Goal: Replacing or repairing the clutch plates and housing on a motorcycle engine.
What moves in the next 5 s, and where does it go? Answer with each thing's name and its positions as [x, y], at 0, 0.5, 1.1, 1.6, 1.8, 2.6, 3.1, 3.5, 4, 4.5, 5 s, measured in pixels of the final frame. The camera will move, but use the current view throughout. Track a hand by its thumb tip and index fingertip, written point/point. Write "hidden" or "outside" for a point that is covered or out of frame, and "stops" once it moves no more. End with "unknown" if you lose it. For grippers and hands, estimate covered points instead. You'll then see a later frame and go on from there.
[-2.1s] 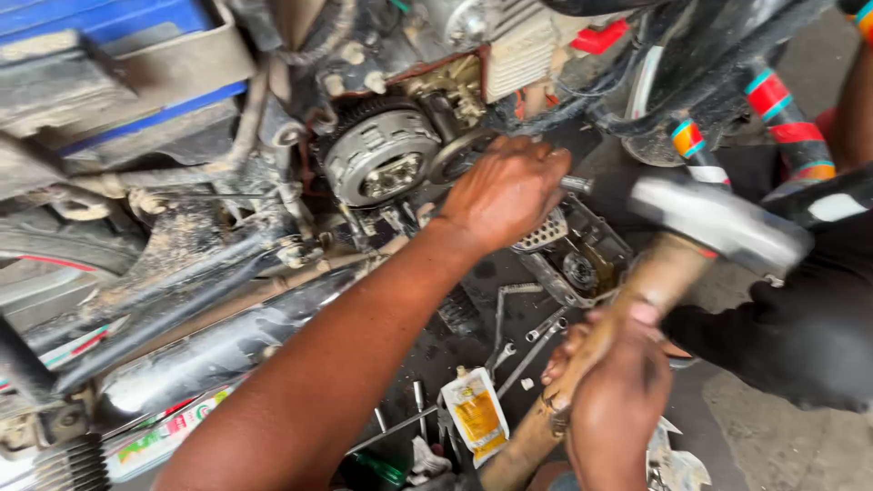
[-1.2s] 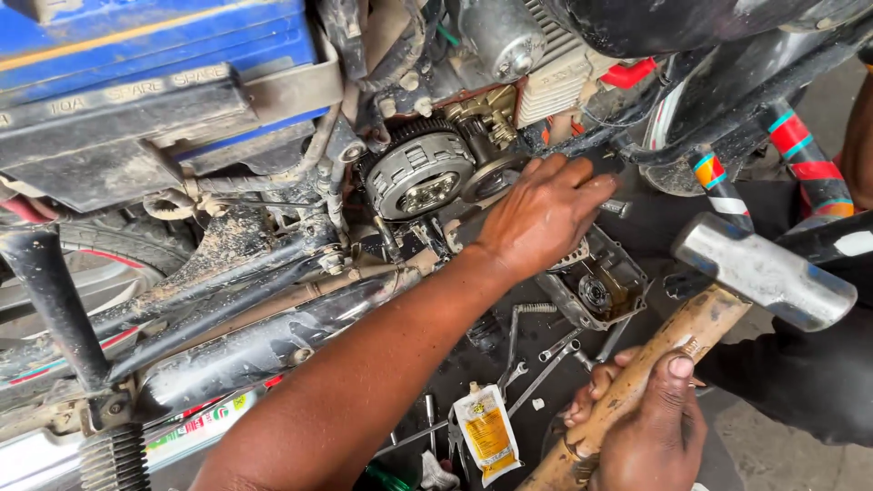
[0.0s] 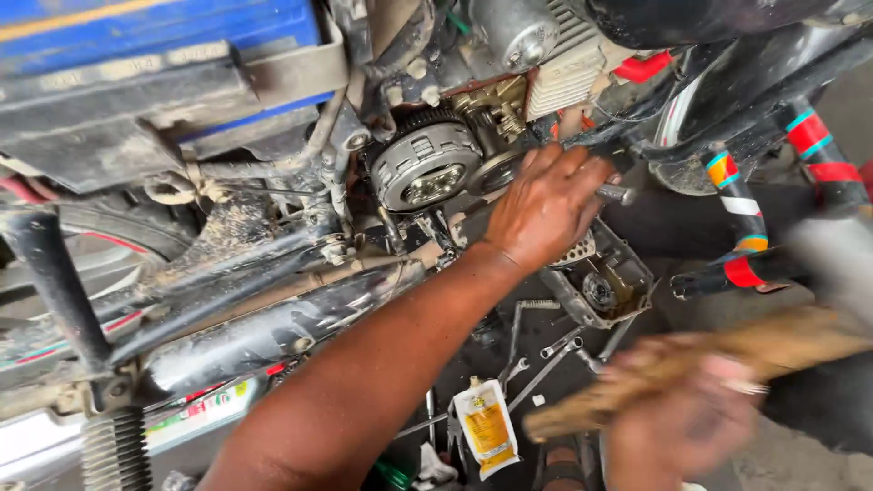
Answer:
wooden-handled sledge hammer: [771, 344] [720, 298] [771, 313] [781, 314] [772, 315] [772, 361] [661, 281] [682, 281] [664, 288] [717, 318] [850, 254]
steel punch: [612, 192] [606, 193] [622, 191] [636, 190] [633, 185] [630, 196] [613, 207] [633, 205] [617, 195] [631, 204] [642, 205]
left hand: [595, 200]/[604, 175] [583, 197]/[600, 178] [623, 197]/[672, 159] [626, 196]/[646, 159] [625, 192]/[642, 154] [620, 183]/[628, 171] [614, 186]/[599, 185] [622, 181]/[625, 175] [609, 176]/[614, 170] [624, 184]/[625, 177] [639, 193]/[635, 183]
right hand: [709, 363]/[683, 336] [690, 336]/[664, 328] [726, 343]/[696, 347] [737, 341]/[702, 348] [734, 340]/[694, 349] [656, 308]/[627, 330] [666, 304]/[632, 330] [659, 314]/[626, 337] [658, 333]/[626, 361] [678, 341]/[649, 373] [817, 354]/[823, 345]

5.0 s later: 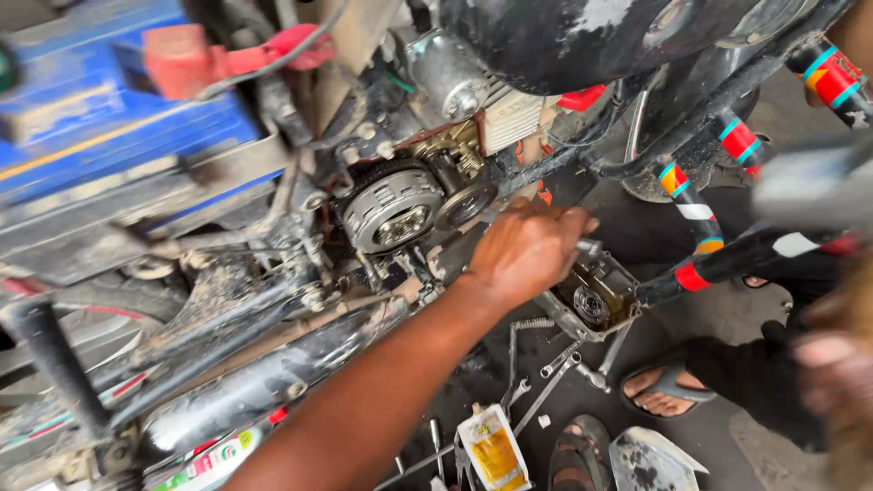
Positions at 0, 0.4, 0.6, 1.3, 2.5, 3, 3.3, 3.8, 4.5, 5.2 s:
wooden-handled sledge hammer: [835, 252] [754, 379] [752, 391] [748, 346] [746, 353] [714, 347] [657, 306] [664, 291] [749, 356] [691, 315]
steel punch: [587, 247] [580, 243] [581, 243] [578, 224] [583, 242] [578, 224] [574, 219] [577, 237] [578, 234] [572, 230]
left hand: [582, 236]/[577, 226] [579, 230]/[574, 224] [575, 231]/[569, 223] [576, 211]/[572, 203] [572, 239]/[580, 219] [584, 213]/[567, 210] [577, 212]/[572, 200] [569, 231]/[571, 223] [573, 239]/[574, 215] [577, 225]/[568, 215]
right hand: [818, 357]/[824, 347] [685, 430]/[688, 417] [690, 439]/[695, 374] [753, 385]/[658, 364] [732, 384]/[683, 378] [691, 385]/[651, 383] [677, 341]/[624, 345] [644, 341]/[627, 364] [695, 389]/[691, 365] [679, 351]/[653, 347]

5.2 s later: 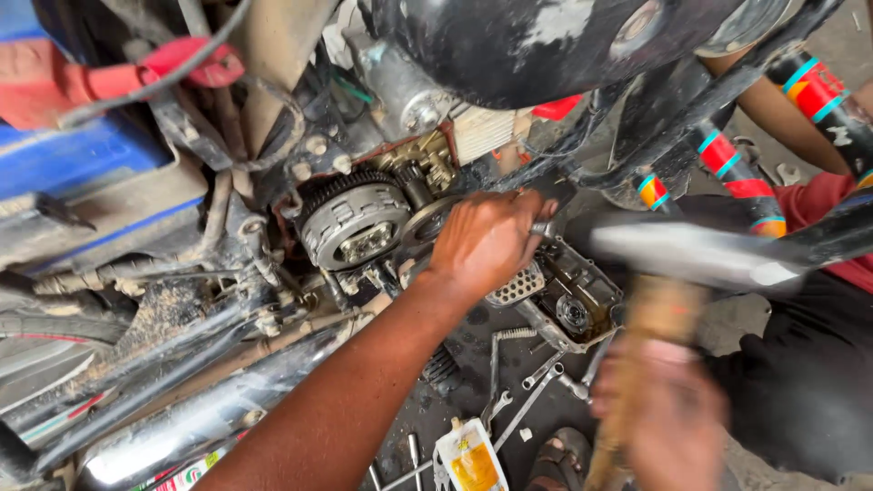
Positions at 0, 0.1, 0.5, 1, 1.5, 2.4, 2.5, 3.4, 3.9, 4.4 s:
wooden-handled sledge hammer: [662, 314] [765, 428] [644, 336] [649, 343] [595, 306] [661, 339] [663, 338] [741, 419] [588, 330] [673, 376]
steel punch: [540, 228] [549, 224] [552, 237] [543, 237] [538, 235] [535, 241] [533, 240] [539, 233] [528, 258] [520, 263]
left hand: [545, 222]/[535, 212] [548, 225]/[544, 204] [546, 239]/[555, 216] [541, 236]/[539, 218] [541, 232]/[536, 213] [533, 245]/[533, 221] [534, 244]/[533, 220] [533, 231]/[532, 213] [530, 261]/[539, 245] [544, 253]/[516, 249]
right hand: [649, 350]/[624, 346] [628, 349]/[607, 353] [618, 362]/[604, 368] [636, 370]/[612, 381] [586, 333]/[560, 351] [622, 364]/[612, 367] [630, 365]/[614, 369] [611, 344]/[592, 351] [568, 359]/[567, 356] [636, 413]/[625, 403]

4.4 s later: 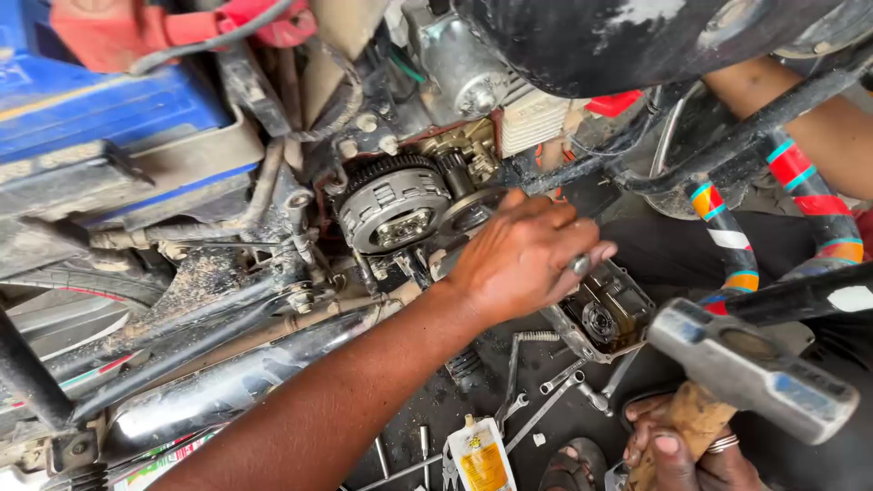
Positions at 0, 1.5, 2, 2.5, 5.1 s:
wooden-handled sledge hammer: [716, 398] hidden hidden [649, 405] hidden
steel punch: [578, 265] [560, 303] [549, 284] [550, 275] hidden
left hand: [606, 257]/[576, 251] [557, 295]/[568, 275] [550, 277]/[546, 268] [560, 267]/[548, 263] outside

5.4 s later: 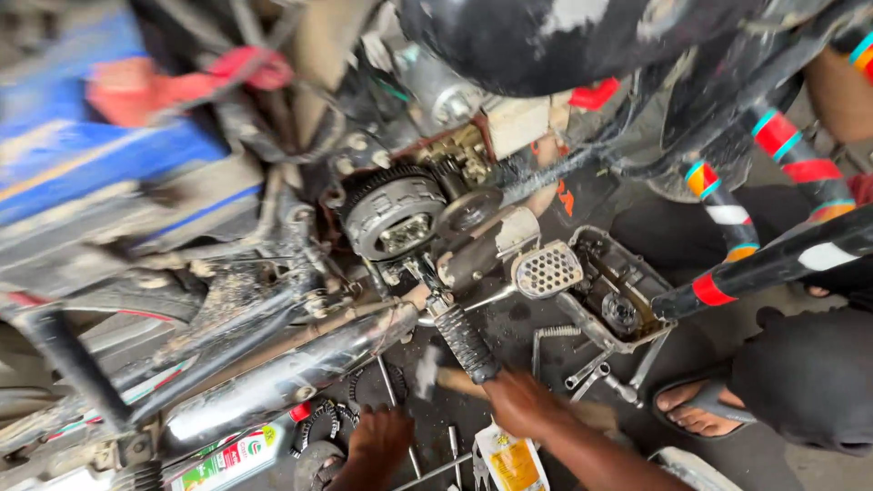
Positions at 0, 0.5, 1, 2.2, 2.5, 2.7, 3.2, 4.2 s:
wooden-handled sledge hammer: [461, 382] [506, 369] [520, 372] stops
grey cloth rag: hidden outside hidden [495, 211] [444, 220] [447, 238] [462, 233] [467, 244]
left hand: [406, 431]/[400, 432] outside outside [392, 357]/[384, 324] [415, 353]/[413, 319] [413, 344]/[410, 321] [426, 350]/[416, 320] [371, 343]/[372, 320]
right hand: [508, 406]/[495, 398] [543, 407]/[530, 389] [656, 489]/[635, 472] [480, 227]/[512, 208] [436, 253]/[460, 222] [442, 269]/[452, 240] [456, 232]/[475, 209] [462, 260]/[484, 241]

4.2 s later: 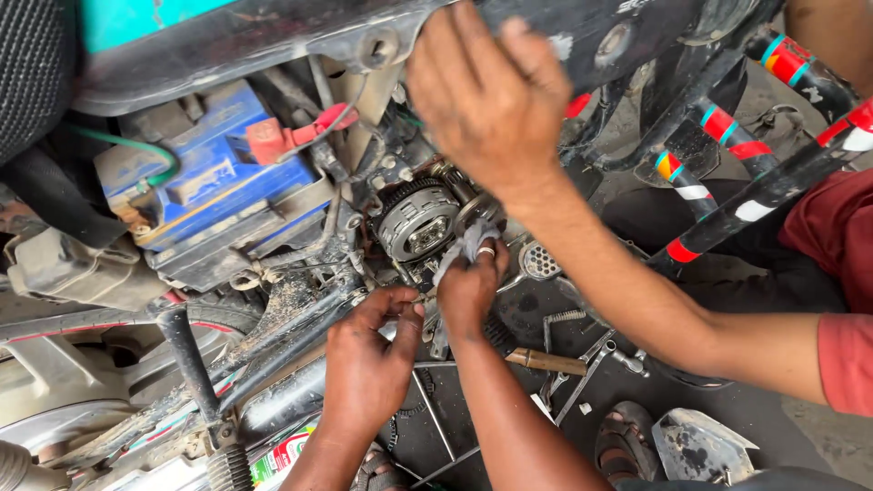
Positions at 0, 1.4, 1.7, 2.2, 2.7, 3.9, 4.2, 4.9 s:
grey cloth rag: [471, 245] [450, 268] [504, 227] [457, 254] [484, 209] [437, 249] [401, 269] [428, 303]
left hand: [414, 312]/[412, 297] [415, 322]/[413, 308] [408, 312]/[405, 299] [402, 313]/[400, 298] [411, 299]/[406, 280] [423, 285]/[418, 268] [406, 267]/[404, 251] [452, 298]/[446, 273]
right hand: [470, 256]/[485, 238] [476, 252]/[472, 244] [509, 237]/[522, 225] [465, 253]/[469, 237] [467, 242]/[488, 209] [440, 266]/[437, 254] [421, 301]/[418, 269] [589, 297]/[596, 291]

